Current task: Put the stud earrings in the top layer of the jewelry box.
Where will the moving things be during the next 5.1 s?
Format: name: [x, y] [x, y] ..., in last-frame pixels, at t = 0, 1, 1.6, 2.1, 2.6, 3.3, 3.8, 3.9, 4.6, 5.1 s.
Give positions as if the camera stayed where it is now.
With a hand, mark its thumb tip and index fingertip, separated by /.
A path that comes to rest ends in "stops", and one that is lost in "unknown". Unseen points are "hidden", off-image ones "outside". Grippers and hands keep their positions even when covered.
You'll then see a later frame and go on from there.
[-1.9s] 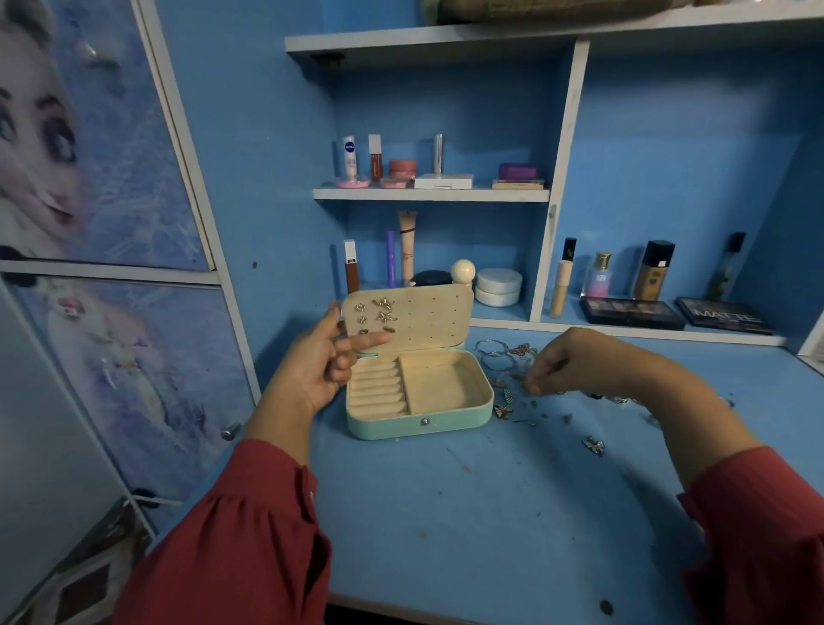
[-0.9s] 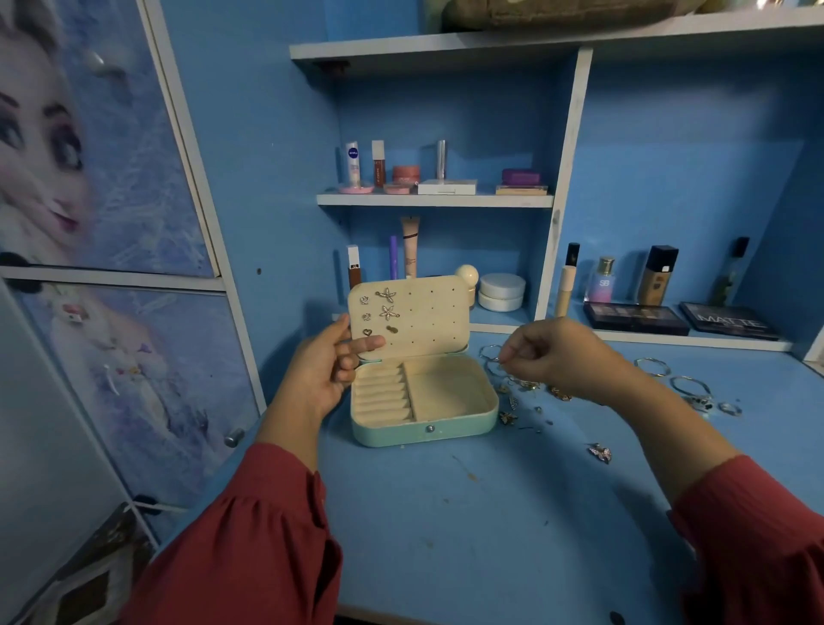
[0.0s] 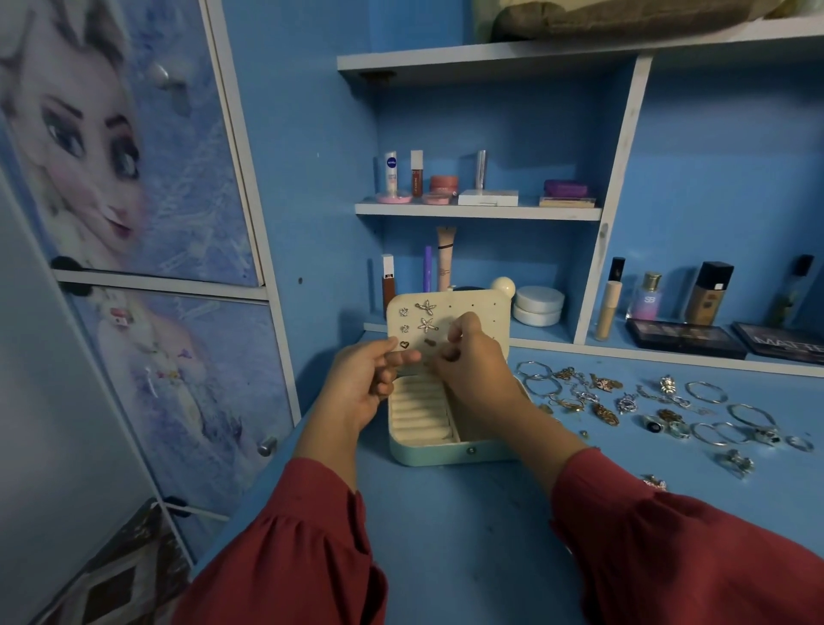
cream perforated earring panel of mint jewelry box: [445, 322] [446, 325] [446, 326] [454, 352] [460, 376] [459, 380] [450, 377] [444, 378] [446, 384] [446, 385]
left hand: [397, 345]/[405, 346] [399, 350]/[405, 347] [407, 356]/[411, 356] [391, 352]/[410, 354] [406, 370]/[405, 355] stops
right hand: [433, 356]/[449, 340] [429, 355]/[445, 340] [440, 350]/[448, 339] [528, 360]/[535, 367] [589, 429]/[588, 428] [582, 425]/[589, 432] [470, 349]/[483, 364] [450, 349]/[458, 363] [429, 351]/[433, 356] [436, 351]/[439, 363]

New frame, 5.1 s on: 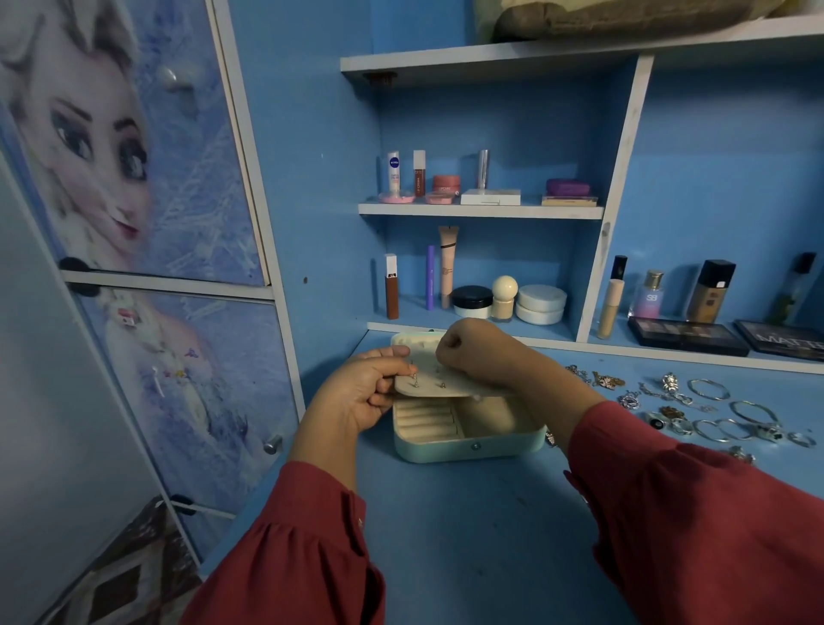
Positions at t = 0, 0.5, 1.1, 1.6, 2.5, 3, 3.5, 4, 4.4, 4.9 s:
cream perforated earring panel of mint jewelry box: [449, 383] [450, 382] [451, 382] [461, 382] [461, 386] [460, 386] [454, 389] [456, 396] [464, 358] [454, 336]
left hand: [412, 373]/[410, 355] [412, 374]/[411, 355] [411, 374]/[409, 355] [412, 374]/[411, 355] [412, 375]/[410, 355] [413, 376]/[409, 355] [412, 375]/[408, 357] [411, 377]/[409, 359] [407, 344]/[415, 353] [376, 328]/[398, 346]
right hand: [440, 350]/[442, 361] [433, 346]/[433, 353] [432, 357]/[436, 362] [437, 356]/[443, 360] [434, 357]/[433, 362] [434, 358]/[432, 359] [437, 366]/[434, 367] [439, 367]/[435, 368] [533, 347]/[506, 345] [518, 337]/[509, 340]

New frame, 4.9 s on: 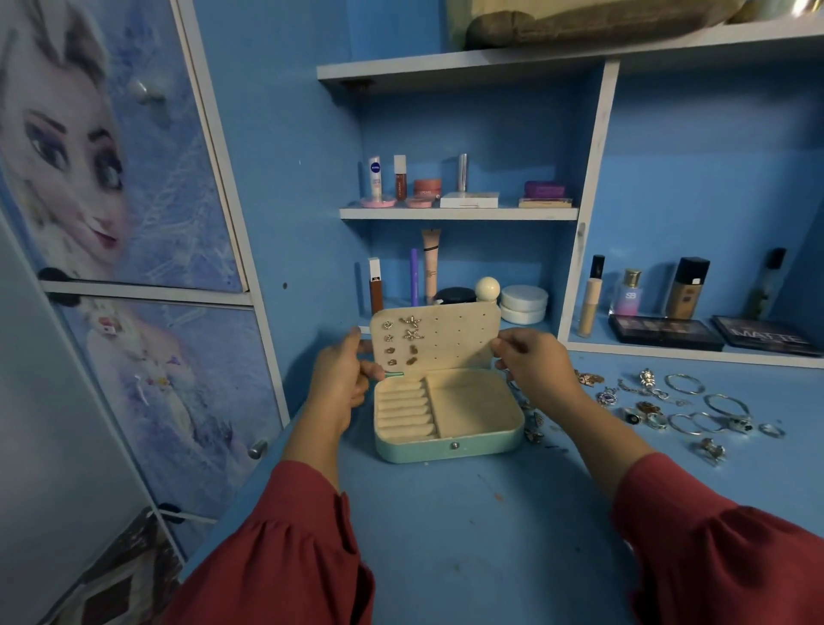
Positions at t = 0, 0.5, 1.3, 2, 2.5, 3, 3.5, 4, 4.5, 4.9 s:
triangular silver stud earring: hidden hidden hidden hidden hidden hidden [529, 376] [465, 343] [435, 329] [433, 320]
left hand: [358, 331]/[379, 348] [416, 352]/[407, 335] [415, 352]/[410, 340] [413, 367]/[409, 341] [399, 345]/[396, 327] [378, 329]/[388, 330] [380, 331]/[390, 334] [394, 352]/[393, 340] [394, 349]/[388, 333] [394, 332]/[389, 325]
right hand: [497, 337]/[490, 340] [496, 337]/[488, 339] [496, 335]/[488, 338] [495, 335]/[489, 334] [525, 339]/[520, 342] [538, 419]/[525, 408] [531, 378]/[533, 374] [466, 345]/[465, 337] [438, 329]/[434, 320] [437, 317]/[456, 306]

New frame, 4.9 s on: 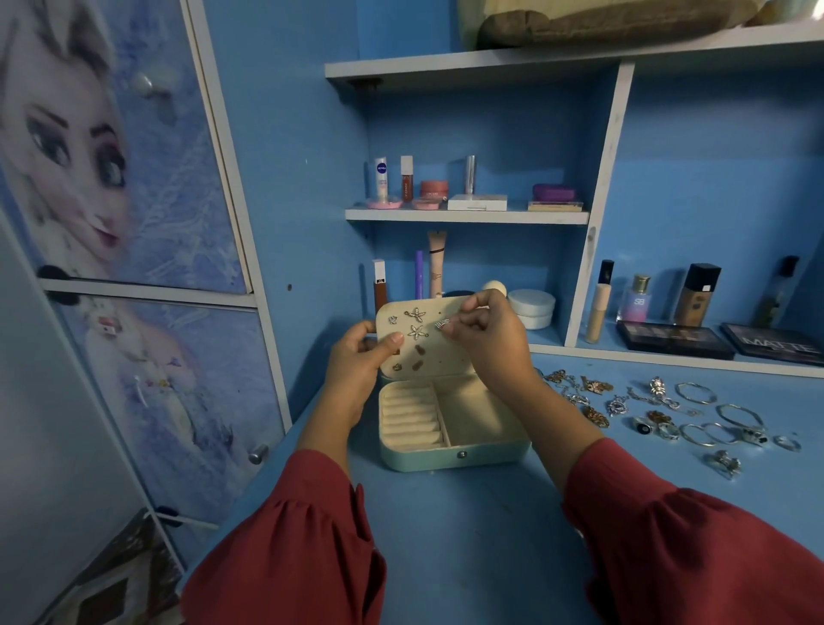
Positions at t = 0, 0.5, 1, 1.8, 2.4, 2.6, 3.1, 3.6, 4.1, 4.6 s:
cream perforated earring panel of mint jewelry box: [434, 339] [434, 339] [434, 340] [436, 343] [457, 361] [464, 380] [469, 389] [468, 388] [467, 387] [456, 386]
left hand: [399, 336]/[394, 328] [401, 339]/[393, 338] [399, 338]/[396, 332] [385, 312]/[369, 302] [444, 339]/[452, 351] [452, 371]/[452, 373] [451, 401]/[447, 384] stops
right hand: [444, 321]/[464, 311] [443, 321]/[464, 314] [442, 316]/[463, 300] [449, 317]/[461, 297] [463, 359]/[471, 353] [467, 381]/[471, 372] [544, 385]/[534, 387] [590, 452]/[587, 443] [577, 446]/[591, 437] [468, 388]/[468, 387]

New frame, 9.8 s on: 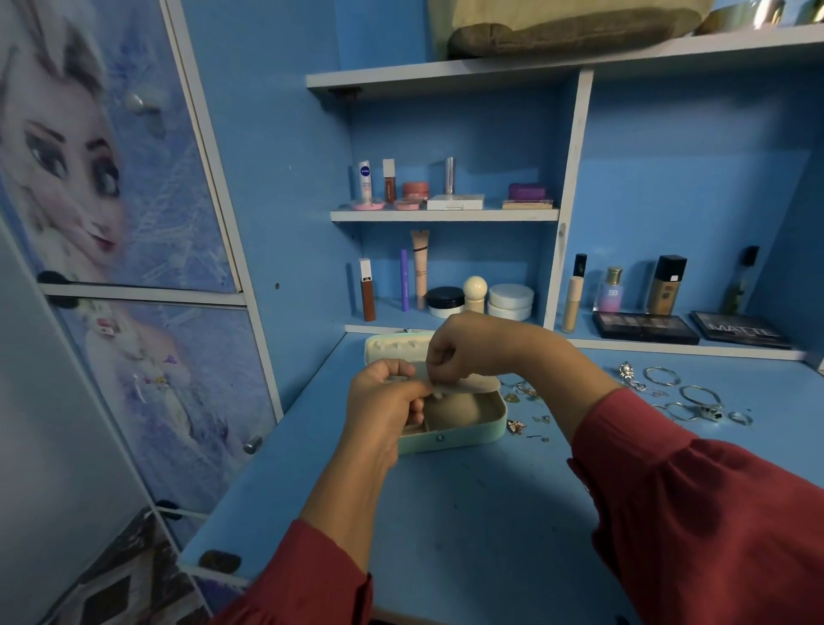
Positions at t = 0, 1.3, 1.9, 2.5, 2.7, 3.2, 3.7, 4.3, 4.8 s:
cream perforated earring panel of mint jewelry box: [451, 385] [433, 371] [431, 355] [420, 330] stops
ornate metallic earring: hidden hidden [607, 461] [607, 461] [607, 461] [604, 461] [576, 428] stops
left hand: [429, 391]/[415, 374] [426, 381]/[425, 357] [415, 363]/[385, 331] [376, 325]/[372, 326] [369, 336]/[367, 332] stops
right hand: [431, 371]/[430, 373] [446, 372]/[433, 360] [507, 356]/[494, 335] [534, 402]/[524, 398] [549, 402]/[546, 401] [618, 466]/[618, 454] [582, 406]/[577, 409] [544, 393]/[532, 397] [535, 392]/[529, 392]

